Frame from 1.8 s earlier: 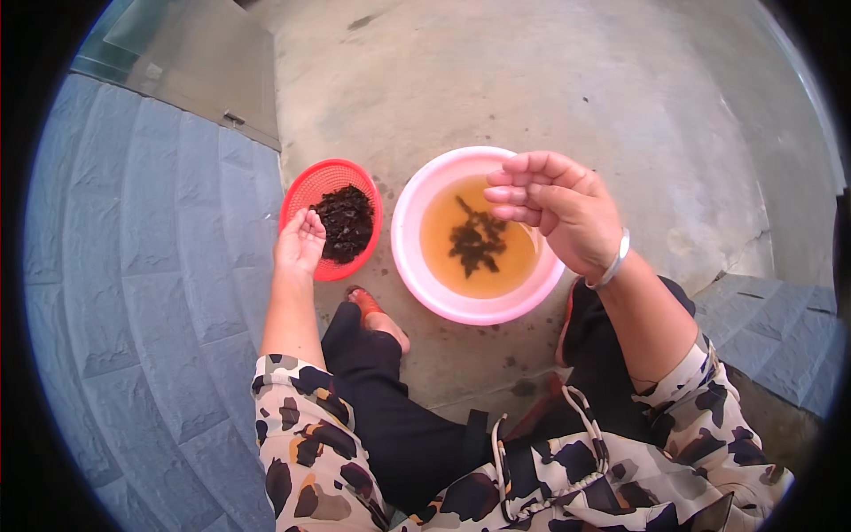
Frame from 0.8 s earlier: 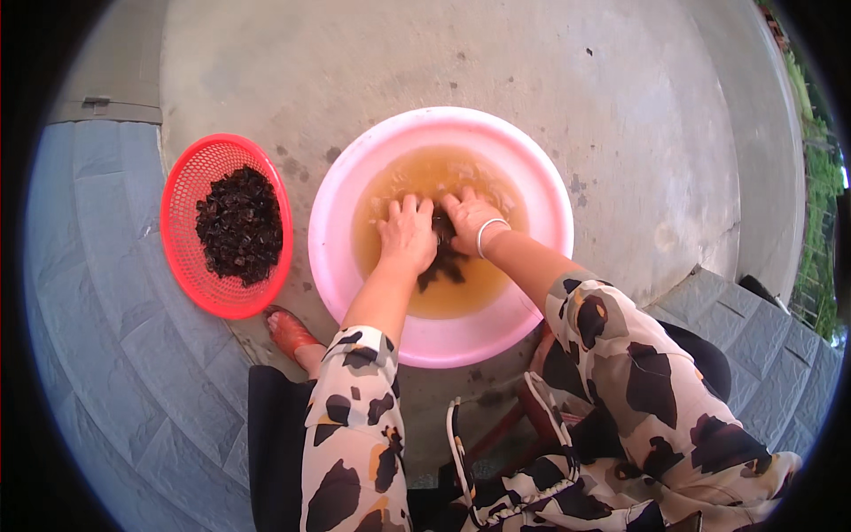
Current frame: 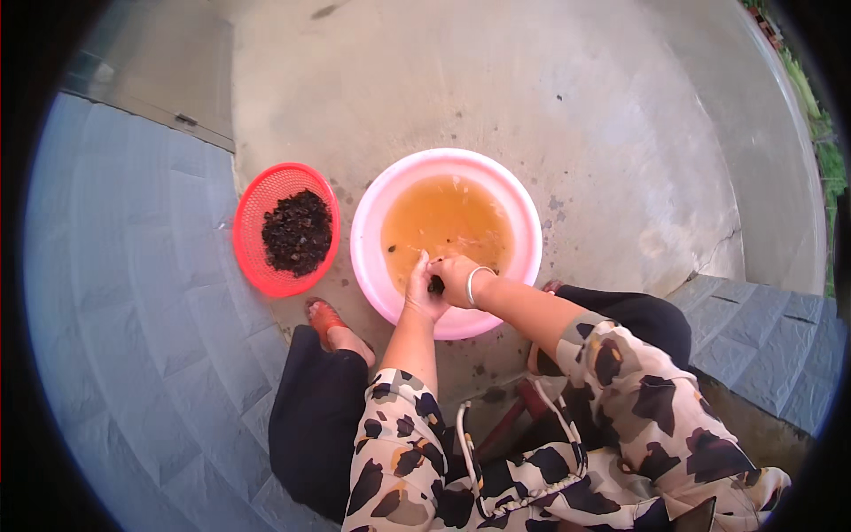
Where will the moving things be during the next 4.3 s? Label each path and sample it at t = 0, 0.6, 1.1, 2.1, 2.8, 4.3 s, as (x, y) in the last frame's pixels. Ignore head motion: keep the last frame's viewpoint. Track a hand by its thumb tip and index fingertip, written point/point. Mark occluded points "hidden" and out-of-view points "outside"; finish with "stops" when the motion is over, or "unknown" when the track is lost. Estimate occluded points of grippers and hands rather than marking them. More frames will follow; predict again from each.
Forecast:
handful of black wood ear mushrooms: (436, 283) (472, 316) (438, 327) (442, 328) (459, 344) (497, 326)
small clump of black wood ear mushrooms: hidden hidden (491, 285) (502, 255) (514, 297) (556, 270)
left hand: (421, 251)/(447, 256) (426, 251)/(452, 230) (417, 283)/(429, 247) (398, 275)/(429, 250) (431, 277)/(437, 274) (470, 285)/(468, 285)
right hand: (446, 286)/(435, 278) (500, 231)/(497, 234) (468, 257)/(441, 251) (520, 217)/(476, 217) (486, 251)/(478, 259) (535, 241)/(527, 249)

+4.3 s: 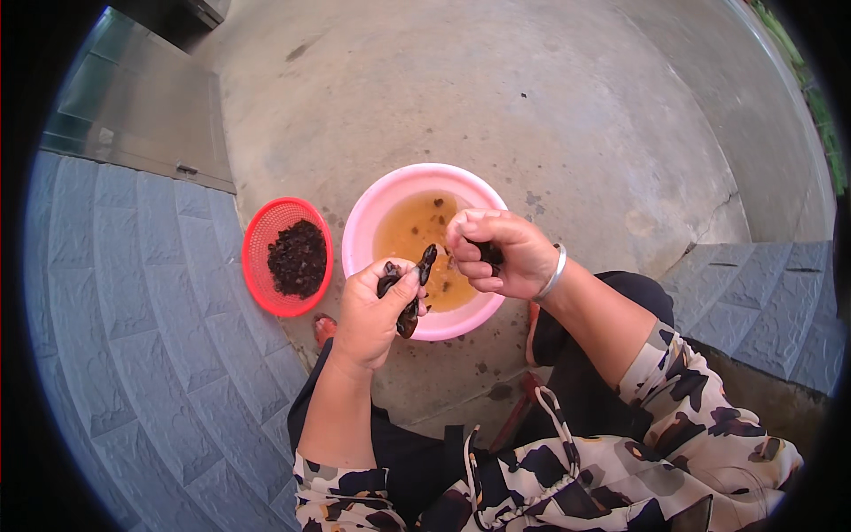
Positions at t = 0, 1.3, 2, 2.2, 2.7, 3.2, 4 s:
handful of black wood ear mushrooms: (403, 293) (411, 286) (408, 290) (402, 297) (405, 303) (397, 282) (387, 279)
small clump of black wood ear mushrooms: (488, 253) (453, 261) (459, 255) (468, 247) (462, 247) (471, 262) (471, 251)
left hand: (417, 274)/(420, 275) (434, 277)/(439, 273) (432, 279)/(431, 253) (412, 292)/(424, 253) (413, 300)/(430, 267) (377, 258)/(406, 243) (366, 256)/(395, 239)
right hand: (464, 231)/(460, 239) (437, 257)/(441, 261) (436, 251)/(433, 251) (449, 239)/(442, 234) (438, 242)/(435, 243) (446, 236)/(452, 241) (451, 216)/(456, 231)

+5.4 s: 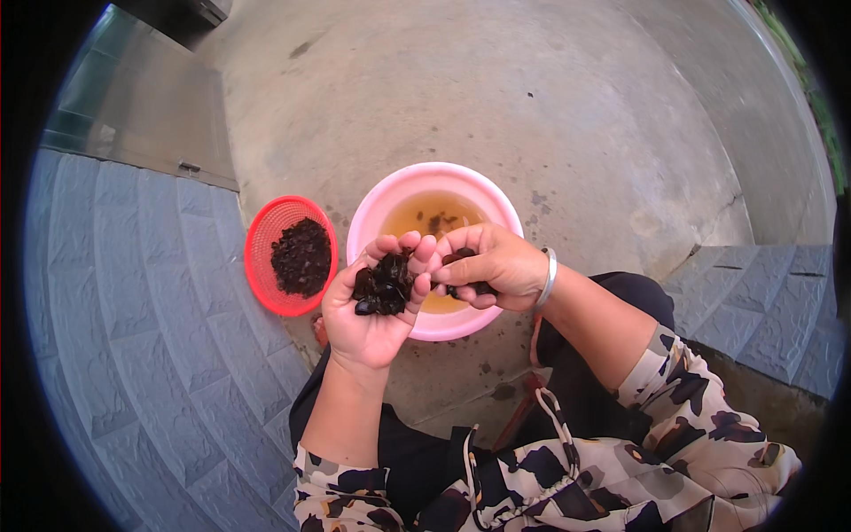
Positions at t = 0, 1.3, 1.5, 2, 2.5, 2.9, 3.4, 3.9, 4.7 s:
handful of black wood ear mushrooms: (383, 285) (417, 296) (409, 289) (408, 285) (411, 290) (410, 297) (418, 296) (401, 282) (450, 323)
small clump of black wood ear mushrooms: (468, 270) (479, 262) (486, 254) (470, 262) (479, 249) (470, 247) (453, 268) (467, 250) (361, 232)
left hand: (359, 263)/(391, 237) (419, 264)/(428, 260) (412, 259)/(419, 254) (431, 271)/(434, 268) (414, 261)/(423, 258) (395, 255)/(426, 252) (401, 259)/(438, 248) (425, 264)/(426, 253) (448, 281)/(455, 290)
right hand: (439, 275)/(440, 272) (452, 278)/(456, 274) (461, 263)/(463, 255) (446, 263)/(449, 262) (462, 243)/(454, 232) (447, 231)/(448, 234) (435, 279)/(429, 264) (452, 259)/(448, 245) (331, 221)/(339, 223)

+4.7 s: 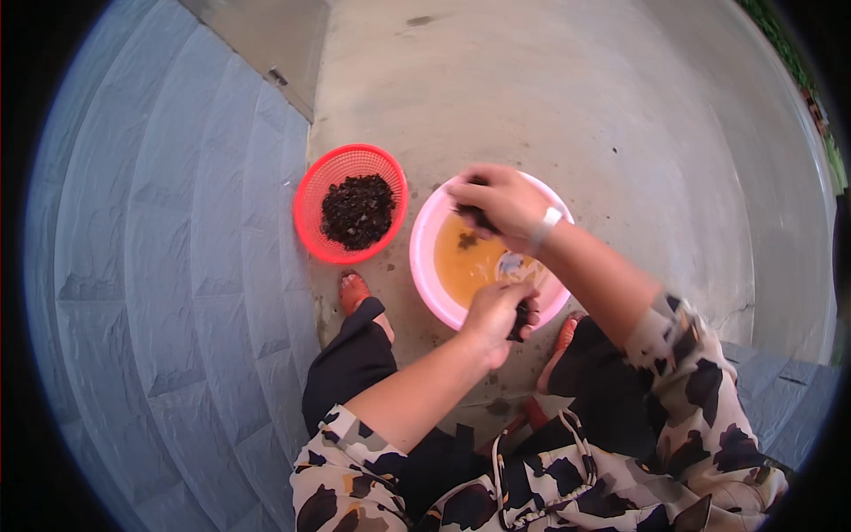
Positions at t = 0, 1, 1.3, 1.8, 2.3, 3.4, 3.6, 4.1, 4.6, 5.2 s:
handful of black wood ear mushrooms: (519, 319) (504, 283) (525, 284) (529, 265) (515, 269) (512, 272) (515, 272) (512, 271) (501, 260) (493, 253)
left hand: (531, 282)/(533, 292) (483, 244)/(523, 248) (508, 247)/(535, 249) (539, 256)/(539, 246) (531, 261)/(531, 266) (531, 266)/(530, 268) (534, 271)/(533, 273) (539, 262)/(542, 256) (486, 220)/(519, 209) (482, 218)/(513, 202)
right hand: (451, 189)/(455, 195) (544, 284)/(541, 262) (535, 270)/(534, 267) (566, 253)/(565, 252) (551, 268)/(555, 265) (547, 260)/(548, 263) (548, 259)/(547, 254) (552, 247)/(548, 247) (553, 232)/(534, 248) (553, 241)/(542, 247)

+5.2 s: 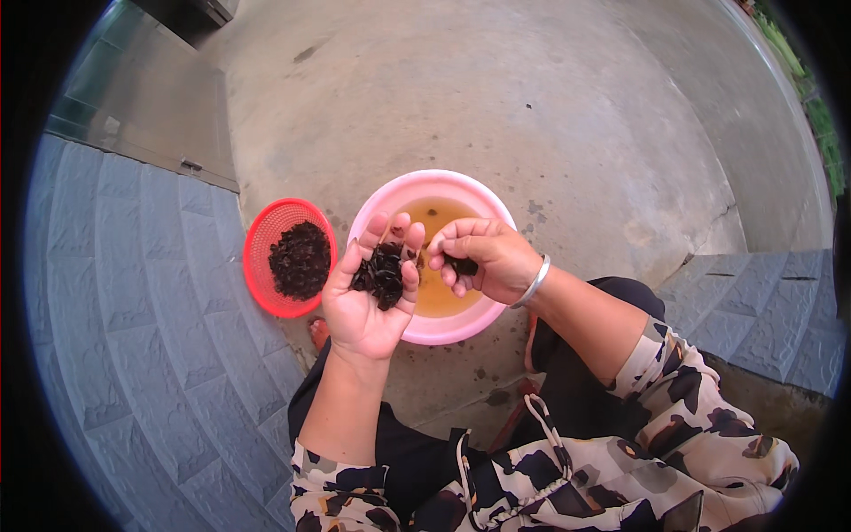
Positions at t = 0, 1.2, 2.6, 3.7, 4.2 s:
handful of black wood ear mushrooms: (380, 274) (395, 270) (400, 265) (406, 274) (428, 284)
small clump of black wood ear mushrooms: (460, 263) (452, 277) (476, 222) (472, 233) (471, 237)
left hand: (357, 244)/(384, 216) (373, 244)/(403, 222) (408, 252)/(399, 248) (379, 242)/(423, 235) (401, 247)/(447, 245)
right hand: (445, 238)/(437, 247) (429, 290)/(429, 275) (468, 232)/(466, 229) (458, 215)/(461, 217) (455, 254)/(447, 248)

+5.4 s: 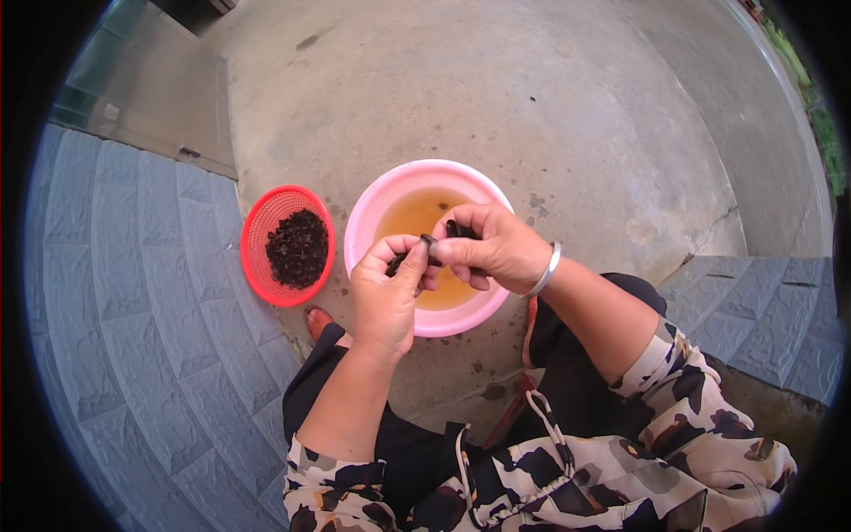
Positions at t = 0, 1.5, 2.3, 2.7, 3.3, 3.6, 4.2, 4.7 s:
handful of black wood ear mushrooms: (406, 263) (405, 267) (412, 273) (405, 259) (418, 255) (413, 253) (431, 241) (429, 249)
small clump of black wood ear mushrooms: (464, 238) (460, 244) (464, 252) (474, 229) (480, 241) (481, 230) (471, 228) (485, 230)
left hand: (423, 245)/(424, 243) (426, 248)/(428, 246) (438, 256)/(442, 235) (373, 234)/(408, 212) (407, 245)/(422, 223) (393, 234)/(415, 222) (408, 237)/(427, 211) (407, 240)/(423, 219)
right hand: (438, 242)/(443, 252) (439, 246)/(445, 256) (453, 206)/(447, 240) (443, 237)/(439, 236) (458, 215)/(463, 221) (457, 226)/(459, 222) (452, 241)/(445, 227) (476, 222)/(457, 205)

